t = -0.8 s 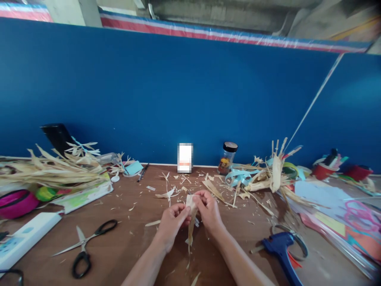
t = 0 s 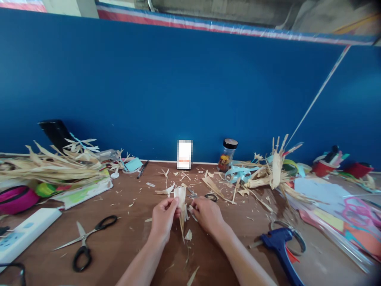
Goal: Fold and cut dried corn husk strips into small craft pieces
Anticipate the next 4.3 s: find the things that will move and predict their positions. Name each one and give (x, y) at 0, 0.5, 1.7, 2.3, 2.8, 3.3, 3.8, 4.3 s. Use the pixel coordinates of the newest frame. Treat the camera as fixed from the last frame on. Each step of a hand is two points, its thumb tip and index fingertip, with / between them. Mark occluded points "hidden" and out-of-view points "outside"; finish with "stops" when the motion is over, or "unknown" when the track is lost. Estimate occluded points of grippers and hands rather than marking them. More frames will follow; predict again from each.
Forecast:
dried corn husk strip: (181, 204) (182, 205) (191, 214) (192, 215) (193, 215) (194, 215) (194, 215) (187, 204)
left hand: (180, 199)/(180, 202) (179, 199)/(179, 199) (189, 204)/(192, 206) (191, 204)/(191, 208) (191, 206)/(191, 208) (192, 206)/(191, 209) (192, 207)/(190, 210) (182, 200)/(181, 200)
right hand: (194, 209)/(193, 209) (195, 198)/(193, 200) (188, 199)/(190, 194) (189, 199)/(193, 196) (190, 199)/(194, 195) (190, 199)/(194, 197) (189, 199)/(194, 196) (183, 202)/(183, 207)

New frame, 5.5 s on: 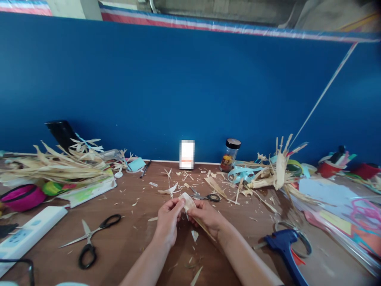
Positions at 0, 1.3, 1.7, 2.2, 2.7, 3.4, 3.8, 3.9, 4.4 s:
dried corn husk strip: (190, 207) (192, 203) stops
left hand: (185, 199)/(184, 203) (186, 200)/(181, 199) (189, 202)/(188, 195) (188, 203)/(185, 194) (188, 203)/(185, 192) (191, 205)/(187, 192) (188, 202)/(186, 193) (187, 201)/(186, 194) (190, 204)/(186, 193)

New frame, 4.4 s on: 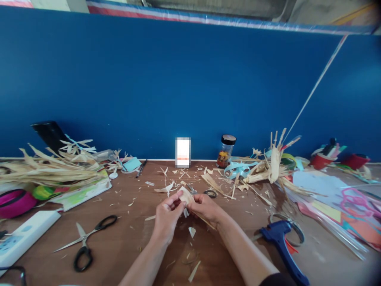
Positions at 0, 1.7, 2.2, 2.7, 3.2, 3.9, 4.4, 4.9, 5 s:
dried corn husk strip: (188, 198) (179, 195) (169, 191) (158, 186) (162, 187) (170, 190) stops
small black-handled scissors: (207, 194) (206, 191) (178, 216) (175, 227) (171, 224) (169, 213) (170, 212) stops
left hand: (186, 201)/(182, 191) (173, 195)/(168, 186) unknown
right hand: (187, 206)/(187, 208) (204, 194)/(203, 186) (176, 222)/(172, 208) (167, 232)/(171, 224) (163, 227)/(167, 224) (164, 219)/(165, 218) (165, 216)/(167, 217) (167, 214)/(168, 216) (168, 213)/(168, 215)

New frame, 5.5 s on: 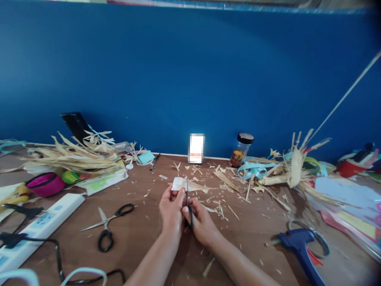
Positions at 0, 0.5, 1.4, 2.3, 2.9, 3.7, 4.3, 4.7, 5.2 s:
small black-handled scissors: (189, 206) (189, 205) (189, 204) (189, 204) (204, 199) (190, 206) (190, 203) stops
left hand: (185, 188)/(179, 184) (185, 188)/(179, 184) (185, 189)/(180, 187) (186, 189)/(181, 189) (178, 185)/(172, 183) (185, 190)/(179, 192) stops
right hand: (184, 208)/(183, 209) (185, 207)/(184, 208) (185, 206)/(184, 208) (183, 207)/(183, 208) (201, 204)/(203, 196) (185, 210)/(183, 207) (185, 206)/(186, 209) stops

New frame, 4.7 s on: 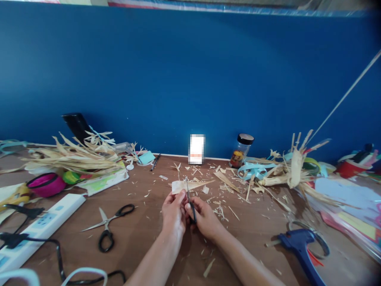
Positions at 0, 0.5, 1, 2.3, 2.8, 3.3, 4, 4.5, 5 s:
dried corn husk strip: (184, 187) (183, 187) (182, 186) (202, 198) (205, 192) (204, 196) (204, 203) (207, 195) (207, 193)
small black-handled scissors: (190, 203) (190, 202) (190, 203) (230, 191) stops
left hand: (187, 190)/(180, 194) (187, 191)/(181, 193) (187, 191)/(181, 192) (205, 200)/(199, 191) (202, 197)/(199, 194) (205, 199)/(204, 201) (203, 199)/(202, 196) (198, 196)/(194, 187) (200, 195)/(198, 193)
right hand: (185, 206)/(186, 210) (186, 208)/(186, 211) (186, 207)/(186, 210) (206, 198)/(204, 191) (205, 195)/(204, 197) (206, 192)/(206, 196) (205, 194)/(206, 197) (212, 189)/(209, 190) (213, 190)/(211, 191)

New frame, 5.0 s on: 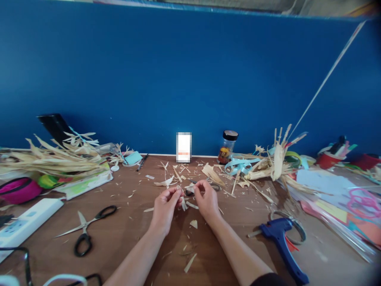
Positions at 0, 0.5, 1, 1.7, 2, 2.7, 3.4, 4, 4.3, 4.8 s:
dried corn husk strip: (190, 189) (186, 194) (186, 197) (190, 197) stops
left hand: (182, 191)/(182, 189) (184, 195)/(182, 191) (185, 195)/(185, 193) (188, 197)/(188, 191) (188, 196)/(188, 190) (187, 198)/(184, 192) (186, 199)/(189, 193) (188, 198)/(188, 194) (189, 197)/(190, 193) (191, 199)/(191, 192)
right hand: (196, 186)/(195, 187) (189, 189)/(183, 190) (188, 189)/(188, 191) stops

